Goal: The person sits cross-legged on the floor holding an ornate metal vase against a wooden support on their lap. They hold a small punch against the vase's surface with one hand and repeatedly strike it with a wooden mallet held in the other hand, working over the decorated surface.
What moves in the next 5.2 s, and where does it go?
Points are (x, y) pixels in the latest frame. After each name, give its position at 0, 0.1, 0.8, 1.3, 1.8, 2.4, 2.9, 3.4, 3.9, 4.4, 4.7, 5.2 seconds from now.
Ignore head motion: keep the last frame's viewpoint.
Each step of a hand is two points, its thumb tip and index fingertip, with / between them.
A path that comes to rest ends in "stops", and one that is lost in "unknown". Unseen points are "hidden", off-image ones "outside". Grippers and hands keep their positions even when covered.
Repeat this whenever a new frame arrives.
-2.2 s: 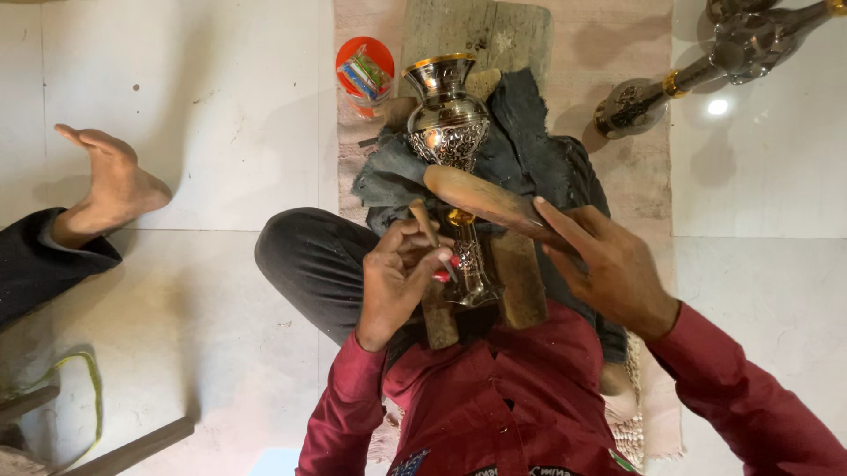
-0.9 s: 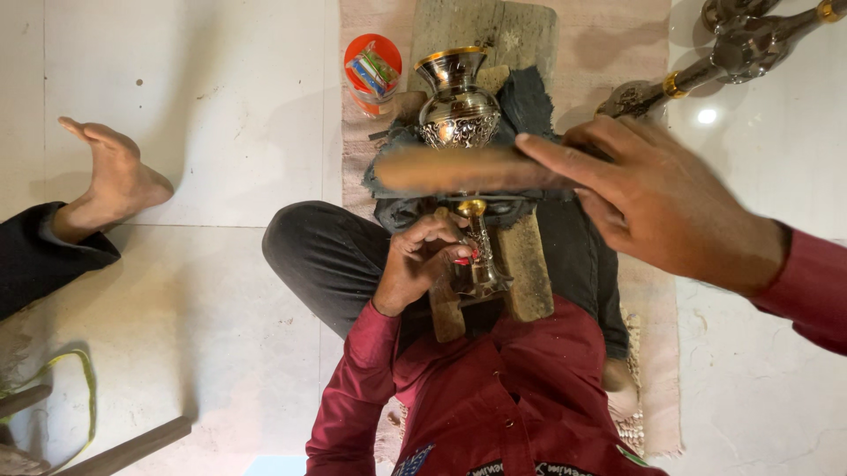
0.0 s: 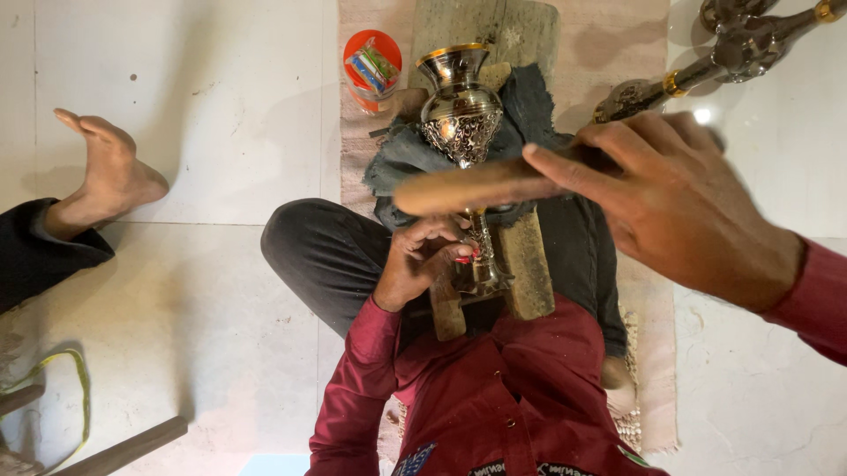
flat wooden mallet: (556, 172) (546, 171) (530, 155) (542, 178) (577, 177) (571, 158) (586, 154) (614, 133) (626, 131) (629, 145) (615, 154) (633, 131)
small engraving punch: (453, 234) (452, 234) (452, 236) (451, 238) (453, 237) (499, 196) (511, 184) (513, 184) (514, 183) (511, 183) stops
left hand: (463, 252)/(458, 240) (460, 253)/(457, 241) (463, 252)/(458, 243) (461, 252)/(456, 239) (466, 253)/(461, 239) (500, 210)/(500, 170) (509, 206)/(515, 166) (505, 207)/(523, 151) (508, 204)/(523, 150) (505, 204)/(522, 149) (502, 207)/(517, 155) (495, 207)/(514, 157)
right hand: (603, 190)/(536, 154) (604, 193)/(537, 148) (602, 190)/(550, 135) (591, 190)/(525, 158) (625, 203)/(551, 165) (602, 194)/(596, 141) (619, 193)/(611, 136) (629, 180)/(634, 119) (627, 187)/(631, 129) (631, 185)/(635, 134) (640, 183)/(631, 132) (631, 183)/(643, 124)

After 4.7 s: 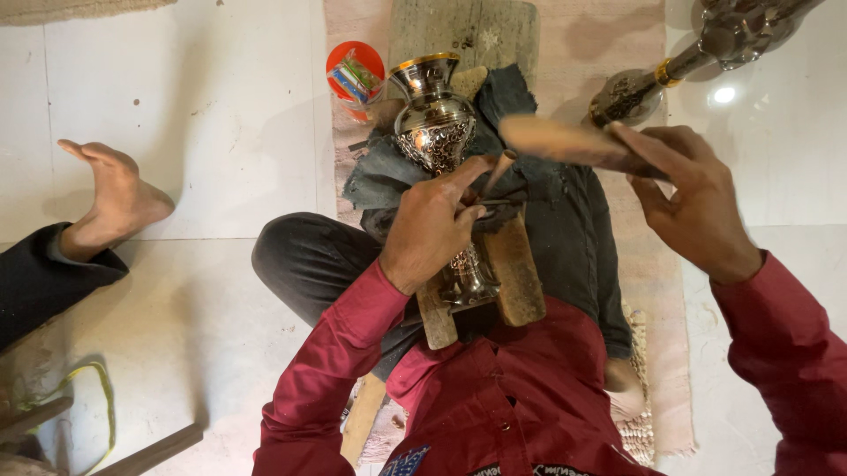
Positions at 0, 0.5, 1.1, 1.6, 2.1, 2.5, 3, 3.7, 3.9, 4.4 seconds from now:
flat wooden mallet: (603, 151) (619, 126) (603, 147) (609, 143) (622, 130) (615, 148) (614, 143) (608, 138) (595, 118) (593, 130)
small engraving punch: (487, 186) (485, 189) (481, 190) (478, 191) (473, 194) (469, 197) (465, 199) (459, 201) stops
left hand: (484, 210)/(495, 156) (476, 211)/(492, 159) (480, 212)/(488, 158) (470, 213)/(480, 159) (471, 215)/(475, 167) (465, 216)/(470, 165) (464, 216)/(466, 165) (460, 219)/(460, 174) (458, 219)/(463, 174) (457, 220)/(459, 180)
right hand: (633, 180)/(618, 127) (620, 182)/(628, 118) (642, 180)/(630, 125) (638, 177)/(631, 118) (639, 167)/(632, 104) (656, 162)/(614, 126) (664, 156)/(615, 125) (649, 144)/(596, 116) (632, 156)/(604, 94) (639, 139)/(576, 111)

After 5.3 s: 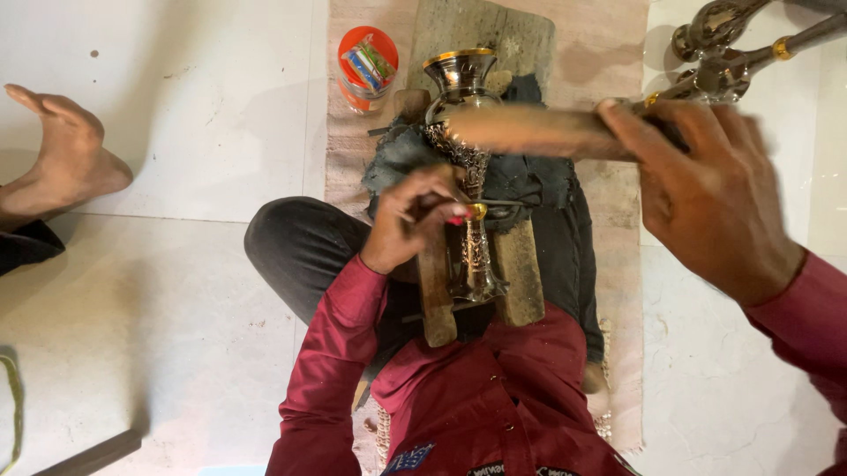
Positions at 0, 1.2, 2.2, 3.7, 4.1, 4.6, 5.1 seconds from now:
flat wooden mallet: (602, 135) (428, 31) (534, 126) (548, 166) (551, 163) (607, 132) (557, 161)
small engraving punch: (446, 194) (418, 221) (433, 232) (432, 234) (431, 234) (435, 234) (436, 240)
ornate engraved metal vase: (468, 160) (471, 152) (491, 145) stops
left hand: (459, 210)/(454, 196) (435, 223)/(401, 209) (454, 231)/(422, 220) (458, 232)/(421, 212) (458, 232)/(426, 213) (459, 231)/(422, 208) (458, 230)/(435, 210)
right hand: (643, 156)/(615, 109) (417, 58)/(452, 28) (559, 169)/(552, 101) (585, 191)/(508, 146) (595, 192)/(520, 145) (571, 163)/(511, 128) (595, 188)/(523, 148)

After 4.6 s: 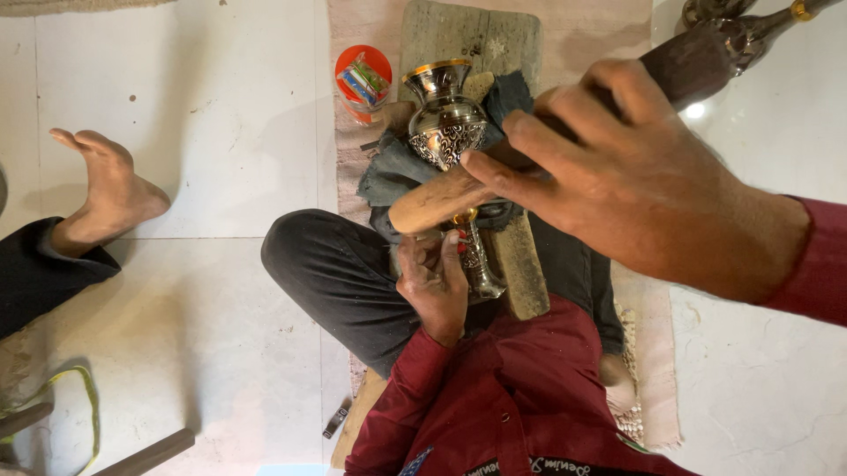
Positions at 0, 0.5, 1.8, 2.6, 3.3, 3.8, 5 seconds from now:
flat wooden mallet: (556, 140) (512, 172) (542, 194) (557, 186) (574, 176) (513, 204) (547, 193)
small engraving punch: (427, 242) (429, 247) (442, 271) stops
left hand: (451, 237)/(414, 218) (450, 236)/(426, 218) (457, 250)/(422, 242) (458, 248)/(435, 237) (455, 248)/(441, 237) (455, 245)/(436, 234) (462, 249)/(443, 236)
right hand: (528, 172)/(462, 146) (556, 193)/(474, 164) (572, 217)/(487, 199) (565, 215)/(500, 195) (572, 202)/(504, 188) (579, 213)/(512, 180) (600, 202)/(522, 182)

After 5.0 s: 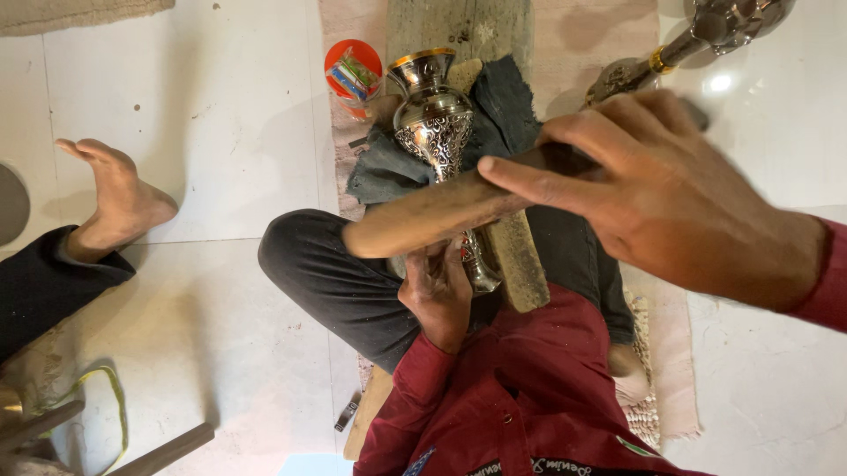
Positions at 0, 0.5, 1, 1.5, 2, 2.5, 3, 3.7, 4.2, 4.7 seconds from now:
flat wooden mallet: (523, 182) (577, 156) (523, 180) (576, 162) (560, 162) (553, 150) (570, 137) (534, 96) (542, 95) (543, 115)
small engraving punch: (433, 259) (434, 255) (434, 256) (435, 255) (400, 221) (469, 185) (444, 190) stops
left hand: (453, 242)/(432, 230) (454, 243)/(435, 233) (458, 241)/(439, 232) (457, 241)/(440, 231) (420, 233)/(396, 200) (471, 206)/(463, 160) (454, 210)/(447, 193) (455, 208)/(449, 169) stops
right hand: (580, 190)/(496, 173) (569, 183)/(499, 166) (581, 192)/(501, 160) (587, 189)/(522, 168) (587, 184)/(546, 149) (585, 179)/(555, 132) (596, 152)/(550, 125) (574, 136)/(536, 64) (588, 135)/(544, 63) (597, 132)/(538, 94)

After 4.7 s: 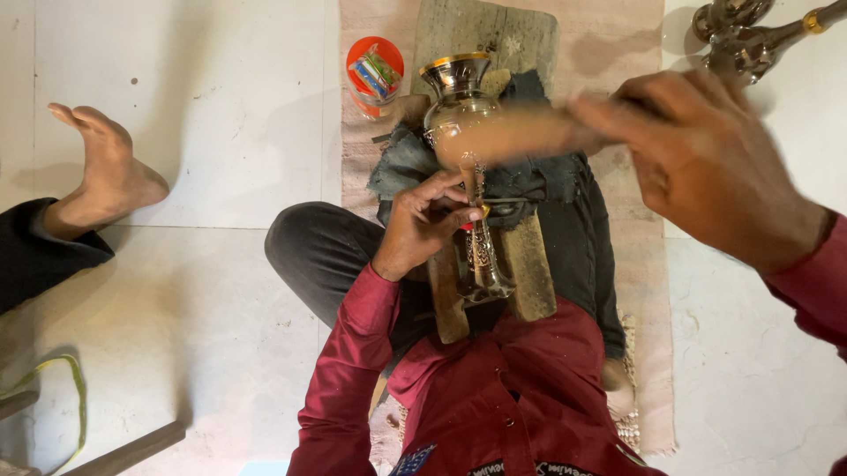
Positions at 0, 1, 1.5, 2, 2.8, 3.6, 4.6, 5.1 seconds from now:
flat wooden mallet: (589, 126) (595, 140) (588, 186) (620, 149) (622, 172) (637, 161) (642, 151) (634, 185)
small engraving punch: (471, 189) (435, 190) (507, 226) (511, 223) (512, 224) (508, 225) (501, 230) (496, 234)
left hand: (475, 215)/(473, 174) (453, 207)/(440, 195) (505, 247)/(505, 205) (501, 243)/(513, 202) (505, 245)/(514, 202) (506, 247)/(510, 203) (499, 250)/(499, 206) (494, 254)/(496, 213)
right hand: (637, 147)/(590, 104) (633, 174)/(608, 123) (615, 207)/(577, 170) (627, 199)/(633, 134) (637, 208)/(622, 159) (648, 200)/(642, 144) (641, 206)/(647, 156) (659, 202)/(633, 166)

